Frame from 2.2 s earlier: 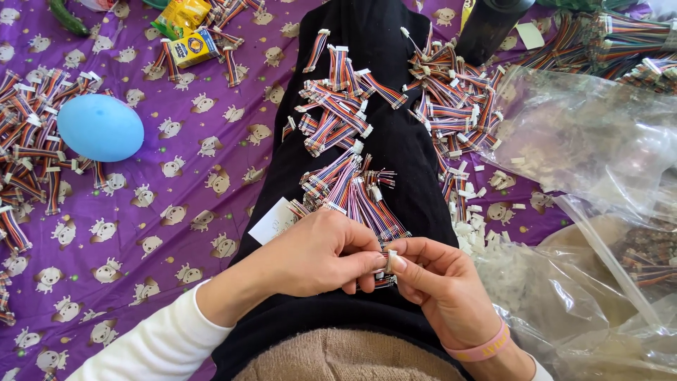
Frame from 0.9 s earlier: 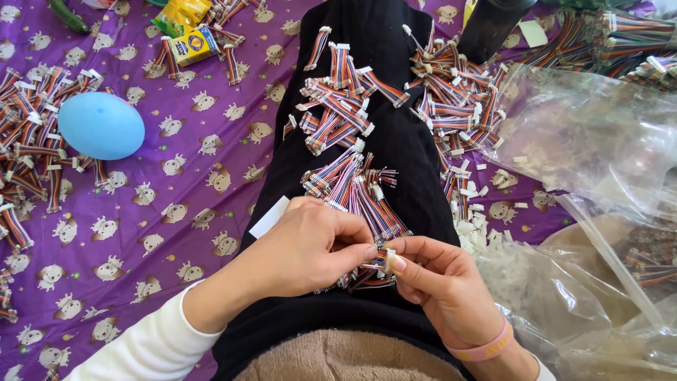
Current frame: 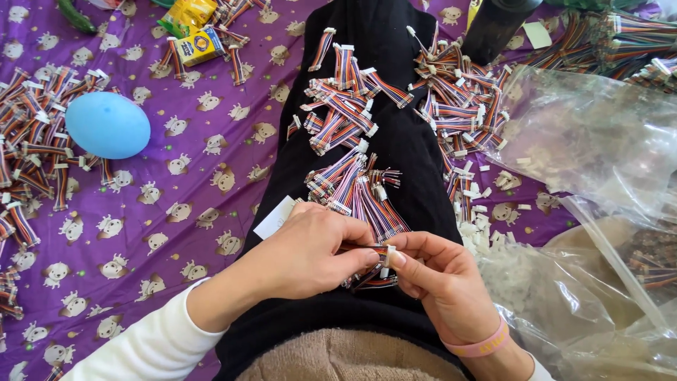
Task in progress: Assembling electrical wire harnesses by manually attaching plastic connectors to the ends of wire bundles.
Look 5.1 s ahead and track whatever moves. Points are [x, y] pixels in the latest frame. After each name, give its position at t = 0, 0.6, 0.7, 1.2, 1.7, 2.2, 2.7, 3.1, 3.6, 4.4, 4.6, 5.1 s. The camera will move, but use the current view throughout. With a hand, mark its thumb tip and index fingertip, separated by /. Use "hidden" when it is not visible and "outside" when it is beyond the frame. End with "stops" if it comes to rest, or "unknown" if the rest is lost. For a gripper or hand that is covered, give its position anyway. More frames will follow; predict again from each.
multicolored ribbon wire bundle: [370, 251] [377, 252] [380, 251] [384, 190] [350, 47] stops
multicolored ribbon wire bundle: hidden hidden hidden hidden [391, 207] [389, 196] [368, 262] [384, 221] [379, 267] [385, 256] stops
white plastic connector: [389, 256] [393, 256] [394, 254] [400, 192] hidden hidden hidden hidden hidden hidden hidden hidden
white plastic connector: hidden hidden hidden hidden hidden hidden hidden hidden [393, 266] [403, 252] stops
left hand: [370, 261]/[359, 266] [376, 257]/[359, 267] [377, 251]/[363, 260] [371, 195]/[365, 209] [362, 203]/[360, 215] [390, 234]/[404, 226] [391, 247]/[410, 250] [385, 230]/[396, 234] [376, 274]/[386, 283] [378, 266]/[381, 275] stops
right hand: [395, 263]/[387, 251] [403, 260]/[393, 248] [404, 257]/[395, 245] [433, 226]/[419, 228] [402, 230]/[411, 231] [394, 250]/[378, 255] [422, 232]/[400, 229] [419, 222]/[391, 208] [403, 254]/[392, 244] [416, 255]/[401, 249] [417, 260]/[398, 250] [416, 255]/[398, 244]

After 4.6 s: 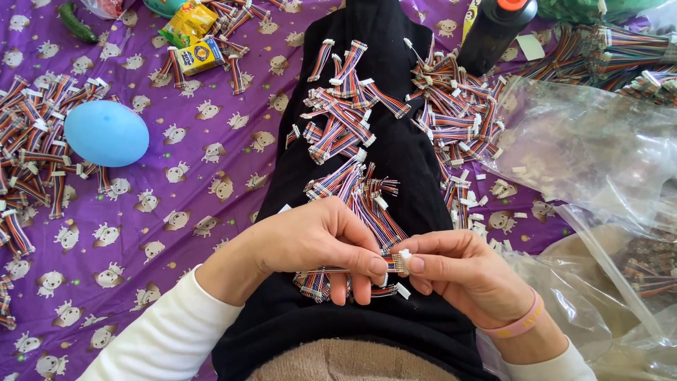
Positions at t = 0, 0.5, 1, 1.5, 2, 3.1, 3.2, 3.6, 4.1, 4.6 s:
multicolored ribbon wire bundle: [385, 264] [385, 261] [387, 257] [384, 266] [381, 263] [382, 253] [383, 250] [385, 240] [391, 193] [351, 129]
white plastic connector: [404, 260] [403, 258] [400, 256] [396, 266] [395, 262] [393, 254] [394, 251] [394, 241] [404, 192] [377, 112]
left hand: [379, 271]/[379, 282] [378, 271]/[378, 281] [379, 269]/[380, 278] [373, 271]/[373, 285] [372, 271]/[368, 286] [370, 261]/[367, 279] [371, 252]/[358, 264] [378, 239]/[363, 258] [392, 195]/[386, 210] [375, 172]/[385, 168]
right hand: [418, 266]/[399, 257] [417, 262]/[398, 250] [415, 260]/[398, 249] [406, 269]/[393, 261] [404, 267]/[392, 258] [399, 262]/[391, 247] [400, 261]/[392, 247] [397, 247]/[389, 233] [419, 210]/[407, 194] [411, 237]/[411, 244]

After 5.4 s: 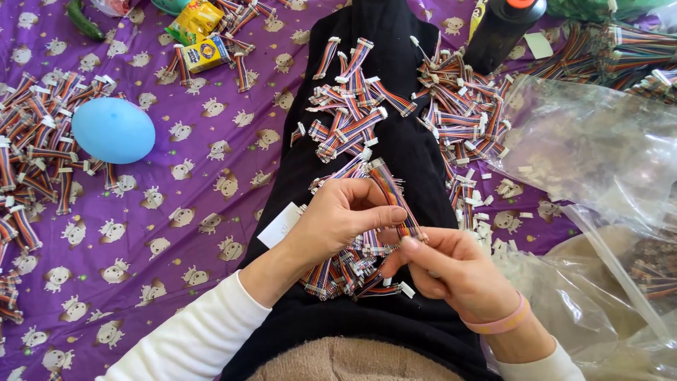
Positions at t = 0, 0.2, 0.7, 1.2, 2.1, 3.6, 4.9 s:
multicolored ribbon wire bundle: [395, 199] [389, 198] [379, 203] [373, 255] [385, 241] [388, 238] [393, 225]
left hand: [397, 217]/[393, 219] [404, 228]/[423, 224] [381, 179]/[403, 178] [401, 242]/[414, 248] [389, 248]/[393, 258] [382, 246]/[380, 259] [384, 226]/[366, 237]
right hand: [411, 245]/[387, 249] [408, 241]/[395, 258] [395, 248]/[371, 252] [412, 215]/[396, 224] [416, 227]/[404, 221] [413, 237]/[401, 226] [405, 234]/[397, 221]

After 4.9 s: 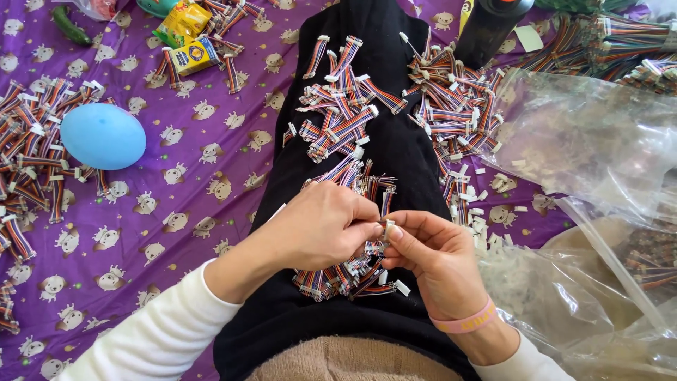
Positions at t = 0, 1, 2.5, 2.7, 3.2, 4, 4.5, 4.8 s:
multicolored ribbon wire bundle: [381, 228] [344, 129] stops
multicolored ribbon wire bundle: hidden hidden [370, 256] [365, 272] [366, 236] [340, 257] stops
white plastic connector: [388, 230] [371, 133] stops
white plastic connector: hidden hidden hidden hidden [401, 218] [387, 248] [390, 246] [391, 244]
handful of white plastic connectors: hidden [490, 225] [456, 250] [454, 247] [420, 247] [428, 248] [432, 243] [429, 240]
left hand: [372, 229]/[354, 240] [371, 173]/[377, 169] [391, 240]/[408, 244] [391, 257]/[407, 265] [372, 238]/[380, 247] [366, 257]/[366, 270] stops
right hand: [395, 236]/[386, 223] [494, 216]/[486, 213] [424, 230]/[403, 227] [414, 229]/[395, 230] [412, 224]/[385, 206] [401, 253]/[388, 242] [406, 254]/[394, 239] [406, 250]/[392, 237]

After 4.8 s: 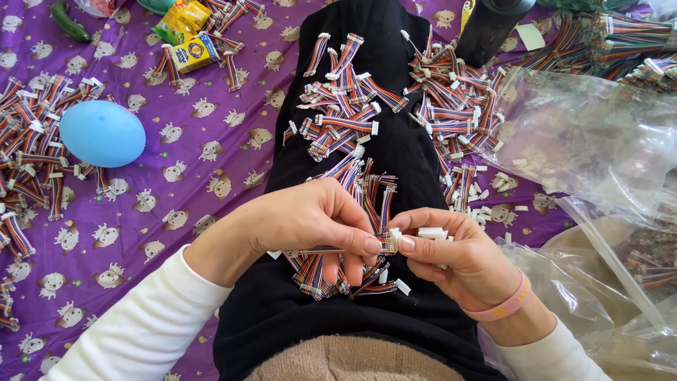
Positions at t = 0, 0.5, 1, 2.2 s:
multicolored ribbon wire bundle: [344, 250] [376, 245] [378, 235] [338, 148]
white plastic connector: [395, 239] [388, 242] [389, 235] [365, 153]
left hand: [372, 251]/[368, 263] [369, 252]/[365, 264] [371, 244]/[362, 260] [391, 224]/[430, 216]
right hand: [409, 245]/[396, 232] [400, 247]/[391, 233] [395, 243]/[389, 230] [440, 196]/[410, 173]

